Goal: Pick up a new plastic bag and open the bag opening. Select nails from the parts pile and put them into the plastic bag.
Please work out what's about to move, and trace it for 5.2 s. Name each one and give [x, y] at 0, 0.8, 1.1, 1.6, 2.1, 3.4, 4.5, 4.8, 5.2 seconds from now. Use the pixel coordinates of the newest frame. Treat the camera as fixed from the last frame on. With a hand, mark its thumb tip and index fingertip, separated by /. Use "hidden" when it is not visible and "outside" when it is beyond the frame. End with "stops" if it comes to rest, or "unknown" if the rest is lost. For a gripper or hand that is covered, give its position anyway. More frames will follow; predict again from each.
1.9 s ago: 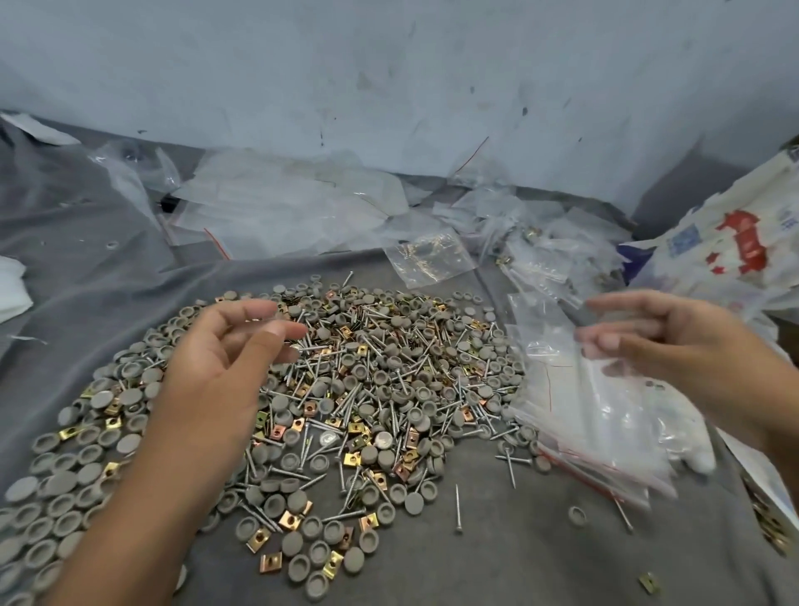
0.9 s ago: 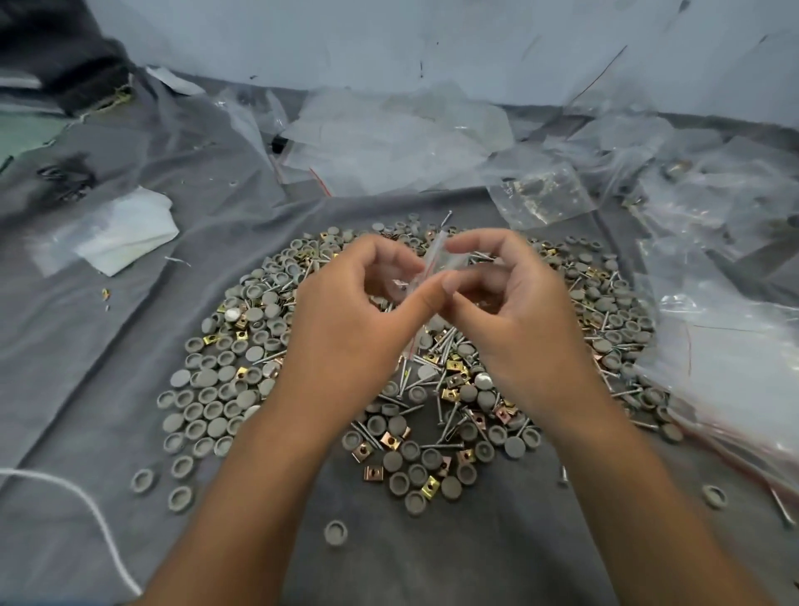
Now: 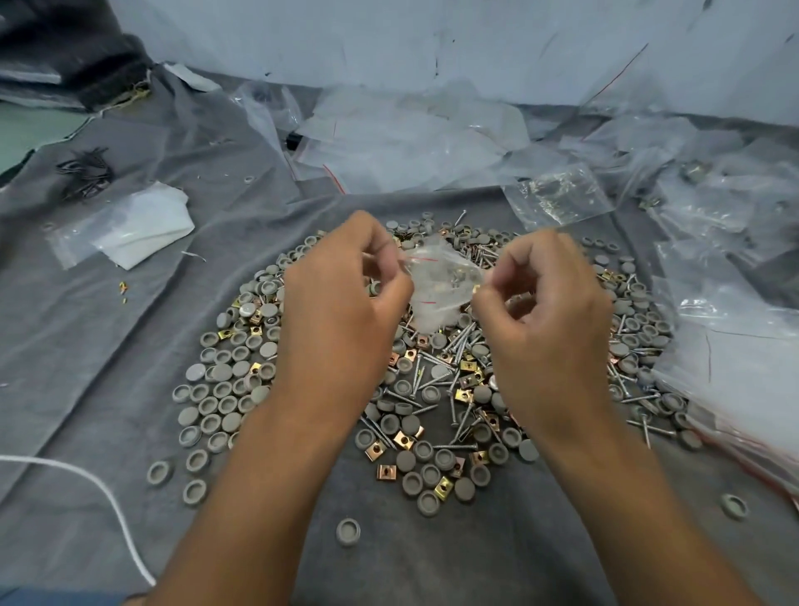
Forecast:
clear zip bag with red stripe: [439, 282] [392, 251] [400, 258] [430, 286] [430, 289] [390, 255] [426, 286] [407, 272] [402, 269]
left hand: [396, 263]/[396, 269] [425, 286]/[428, 252] [417, 283]/[434, 237] [458, 312]/[469, 271] [458, 317]/[478, 281] [406, 274]/[402, 225] [448, 311]/[449, 259] [425, 299]/[424, 248] [421, 294]/[419, 241]
right hand: [483, 287]/[493, 285] [389, 413]/[386, 398] [436, 325]/[429, 312] [458, 305]/[453, 271] [447, 296]/[452, 269] [375, 390]/[374, 383] [453, 271]/[459, 259] [391, 416]/[401, 397] [373, 401]/[379, 407]

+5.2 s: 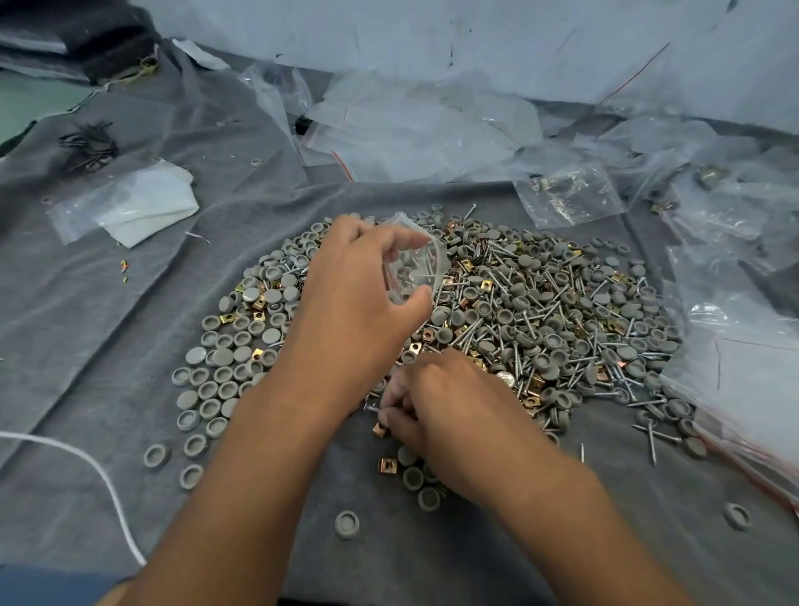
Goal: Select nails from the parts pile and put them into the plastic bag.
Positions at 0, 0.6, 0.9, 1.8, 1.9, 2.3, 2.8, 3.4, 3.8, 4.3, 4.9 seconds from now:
clear zip bag with red stripe: [413, 260] [406, 258] [429, 278] [409, 262] [409, 262] [410, 263] [409, 263] [409, 267] [426, 277] [409, 255] [406, 257]
left hand: [432, 286]/[433, 231] [424, 285]/[422, 232] [445, 305]/[455, 256] [415, 288]/[423, 232] [417, 289]/[425, 233] [418, 289]/[426, 234] [417, 289]/[425, 232] [418, 289]/[424, 234] [443, 299]/[448, 252] [426, 284]/[420, 227] [427, 284]/[421, 226]
right hand: [377, 393]/[382, 400] [438, 347]/[432, 366] [455, 287]/[449, 286] [394, 407]/[404, 397] [391, 411]/[407, 402] [410, 395]/[419, 393] [420, 379]/[408, 365] [443, 337]/[423, 321] [440, 293]/[439, 263] [395, 390]/[415, 355] [418, 378]/[432, 385]

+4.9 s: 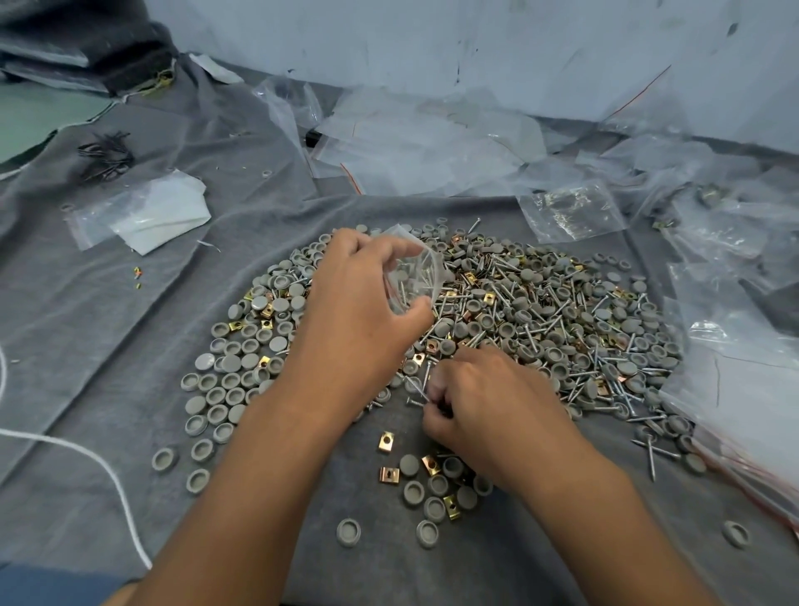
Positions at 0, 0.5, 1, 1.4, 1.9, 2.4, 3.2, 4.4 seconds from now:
clear zip bag with red stripe: [412, 270] [432, 286] [432, 290] [409, 261] [420, 281] [423, 283] [432, 289] [421, 279]
left hand: [431, 297]/[427, 241] [447, 312]/[448, 259] [454, 310]/[452, 259] [429, 280]/[419, 229] [420, 290]/[430, 254] [429, 303]/[434, 253] [438, 312]/[450, 249] [422, 302]/[432, 241]
right hand: [421, 388]/[434, 396] [463, 290]/[462, 293] [449, 295]/[455, 285] [425, 428]/[433, 409] [414, 453]/[410, 433] [439, 341]/[437, 342] [447, 306]/[459, 298] [372, 477]/[368, 466]

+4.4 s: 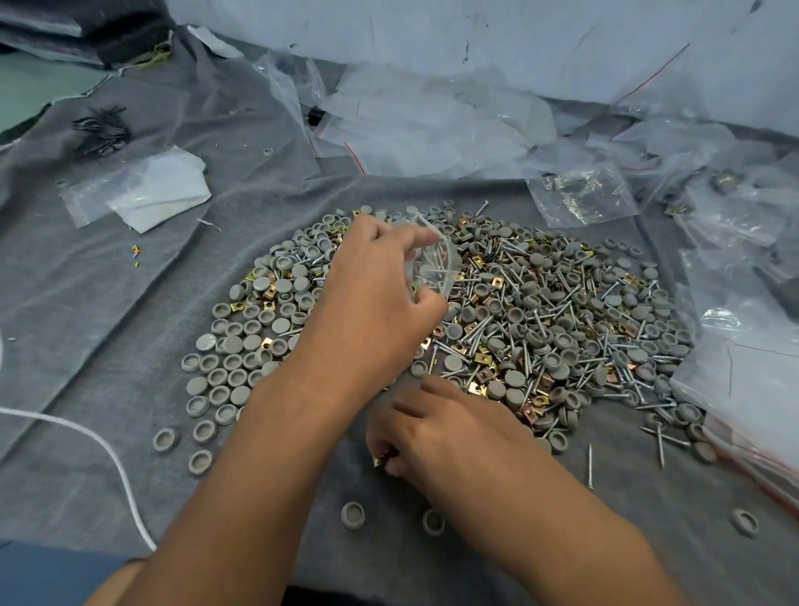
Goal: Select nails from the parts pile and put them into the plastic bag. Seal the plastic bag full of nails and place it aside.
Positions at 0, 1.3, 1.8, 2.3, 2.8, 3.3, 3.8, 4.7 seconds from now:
clear zip bag with red stripe: [429, 260] [439, 269] [436, 264] [433, 266] [438, 270] [434, 267] [433, 266] [508, 273]
gold square clip nut: [399, 419] [399, 419] [399, 419] [401, 415] [399, 473] [399, 473] hidden hidden
left hand: [431, 283]/[442, 221] [441, 293]/[455, 230] [434, 292]/[446, 227] [436, 287]/[447, 224] [445, 290]/[453, 222] [431, 289]/[445, 225] [440, 288]/[448, 221] [455, 217]/[451, 169]
right hand: [377, 461]/[373, 449] [480, 448]/[466, 417] [409, 388]/[405, 386] [400, 410]/[398, 404] [470, 262]/[473, 235] [390, 500]/[379, 433] [464, 336]/[470, 322] [561, 221]/[563, 202]

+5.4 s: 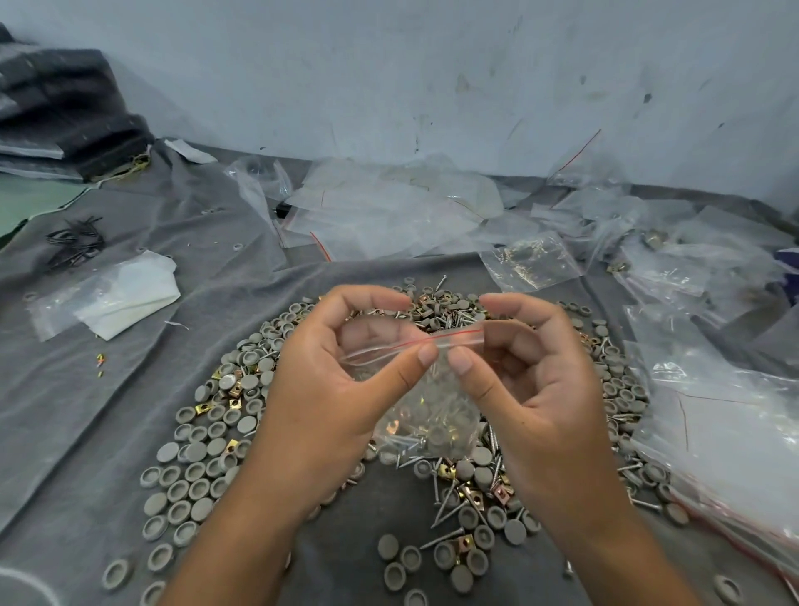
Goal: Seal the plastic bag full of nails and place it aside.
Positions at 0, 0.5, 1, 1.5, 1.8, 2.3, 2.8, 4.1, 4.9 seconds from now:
clear zip bag with red stripe: [424, 394] [443, 387] [439, 395] [444, 392] [442, 395] [446, 401] [448, 387] hidden hidden
clear zip bag with red stripe: hidden hidden hidden hidden hidden hidden hidden [730, 359] [435, 344]
left hand: [440, 350]/[408, 304] [439, 355]/[402, 304] [433, 347]/[389, 307] [417, 342]/[362, 323] [446, 355]/[385, 314] [441, 358]/[391, 315] [430, 342]/[386, 298] [395, 334]/[378, 295] [399, 333]/[402, 354]
right hand: [457, 351]/[480, 303] [476, 345]/[504, 316] [458, 355]/[495, 301] [466, 353]/[502, 297] [455, 353]/[496, 299] [472, 374]/[505, 322] [450, 345]/[470, 316] [735, 369]/[702, 345] [460, 352]/[477, 340]

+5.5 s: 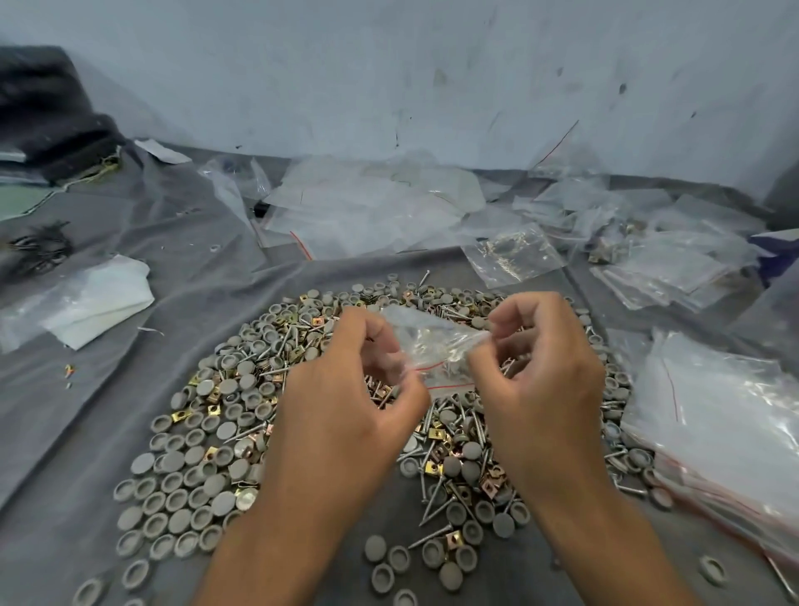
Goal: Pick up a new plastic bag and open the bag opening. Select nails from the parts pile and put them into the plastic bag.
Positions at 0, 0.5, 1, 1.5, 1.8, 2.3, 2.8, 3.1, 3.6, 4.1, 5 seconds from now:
clear zip bag with red stripe: [432, 347] [378, 333] [389, 330] [404, 338] [402, 343] [406, 344] [317, 314] [349, 342] [395, 359] stops
left hand: [419, 370]/[399, 358] [332, 309]/[324, 301] [379, 348]/[377, 299] [413, 376]/[407, 317] [411, 382]/[409, 322] [424, 376]/[415, 313] [353, 347]/[334, 269] [382, 380]/[366, 297] [420, 381]/[404, 313] [433, 394]/[411, 316] [431, 388]/[409, 318]
right hand: [474, 338]/[488, 326] [410, 396]/[400, 372] [431, 348]/[429, 337] [412, 362]/[401, 347] [414, 374]/[411, 341] [404, 368]/[434, 345] [451, 367]/[435, 345] [446, 386]/[425, 374] [466, 360]/[453, 360] [454, 383]/[450, 376] [438, 338]/[439, 333]

